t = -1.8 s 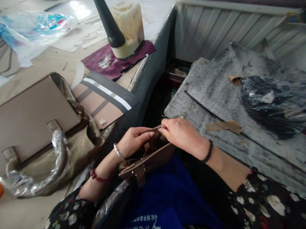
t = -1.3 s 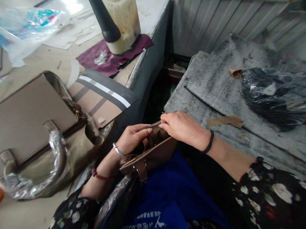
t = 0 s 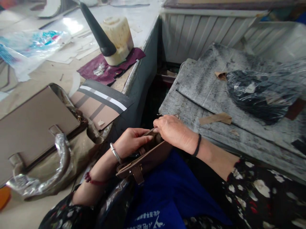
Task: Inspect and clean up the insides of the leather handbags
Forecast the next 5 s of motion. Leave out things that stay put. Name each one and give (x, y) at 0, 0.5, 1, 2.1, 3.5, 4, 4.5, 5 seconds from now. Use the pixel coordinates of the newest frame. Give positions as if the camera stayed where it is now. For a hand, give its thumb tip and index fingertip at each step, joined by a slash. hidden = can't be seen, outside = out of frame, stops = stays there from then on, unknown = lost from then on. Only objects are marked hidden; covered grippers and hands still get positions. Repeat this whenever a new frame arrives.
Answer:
brown leather handbag: (145, 158) (154, 158) (151, 154) (152, 162) (170, 181) (171, 179) (164, 174) (168, 179)
left hand: (156, 138)/(158, 136) (156, 137)/(157, 140) (156, 137)/(156, 140) (165, 131)/(165, 136) (170, 142)/(181, 143) (171, 143)/(180, 145) (165, 140)/(175, 139) (169, 144)/(178, 142)
right hand: (156, 128)/(158, 131) (170, 130)/(173, 131) (166, 124)/(168, 125) (168, 129)/(168, 123) (188, 154)/(186, 159) (187, 143)/(188, 150) unknown

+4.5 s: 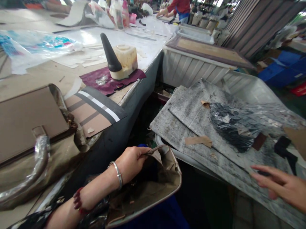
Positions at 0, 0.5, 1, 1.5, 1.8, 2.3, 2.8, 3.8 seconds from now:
brown leather handbag: (143, 191) (147, 197) (140, 186) (141, 185) (145, 189) (139, 181) (142, 180) (145, 182)
left hand: (150, 156)/(159, 156) (153, 160)/(162, 159) (148, 154)/(156, 153) (149, 154)/(156, 155) (151, 157)/(159, 157) (149, 153)/(157, 150) (150, 154)/(154, 150) (159, 151)/(159, 150)

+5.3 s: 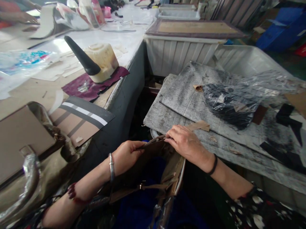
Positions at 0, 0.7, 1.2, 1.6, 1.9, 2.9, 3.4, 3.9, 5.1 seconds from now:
brown leather handbag: (146, 178) (141, 176) (141, 174) (141, 173) (142, 173) (143, 174) (146, 167) (149, 163) (155, 159)
left hand: (147, 152)/(154, 149) (141, 149)/(149, 145) (142, 148)/(149, 144) (141, 147)/(148, 143) (141, 147)/(148, 143) (148, 140)/(155, 131) (151, 134)/(153, 137) (156, 134)/(155, 139) (127, 122)/(133, 125)
right hand: (167, 139)/(169, 139) (231, 151)/(236, 157) (152, 143)/(148, 132) (146, 140)/(143, 137) (146, 138)/(143, 137) (152, 138)/(151, 134) (163, 137)/(162, 139) (162, 135)/(164, 138) (168, 130)/(172, 135)

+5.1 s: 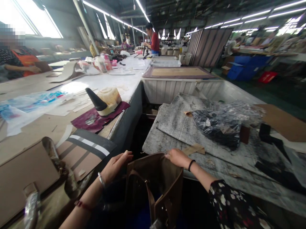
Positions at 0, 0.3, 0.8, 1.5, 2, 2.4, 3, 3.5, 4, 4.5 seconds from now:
brown leather handbag: (155, 191) (158, 196) (165, 205) (155, 195) (153, 203) (151, 216) (149, 219) (148, 208) (152, 204) (155, 198)
left hand: (129, 152)/(133, 153) (139, 163)/(139, 158) (147, 154)/(143, 156) (150, 147)/(143, 150) (142, 152)/(138, 150) (152, 178)/(151, 175) (155, 183)/(145, 178) (145, 178)/(138, 181) (155, 174)/(150, 182) (161, 165)/(156, 169)
right hand: (166, 156)/(170, 161) (171, 158)/(177, 166) (180, 182)/(190, 192) (173, 185)/(174, 185) (168, 183)/(176, 195) (160, 197)/(165, 195) (157, 190)/(164, 199) (169, 182)/(173, 188) (168, 181)/(167, 177) (178, 177)/(179, 179)

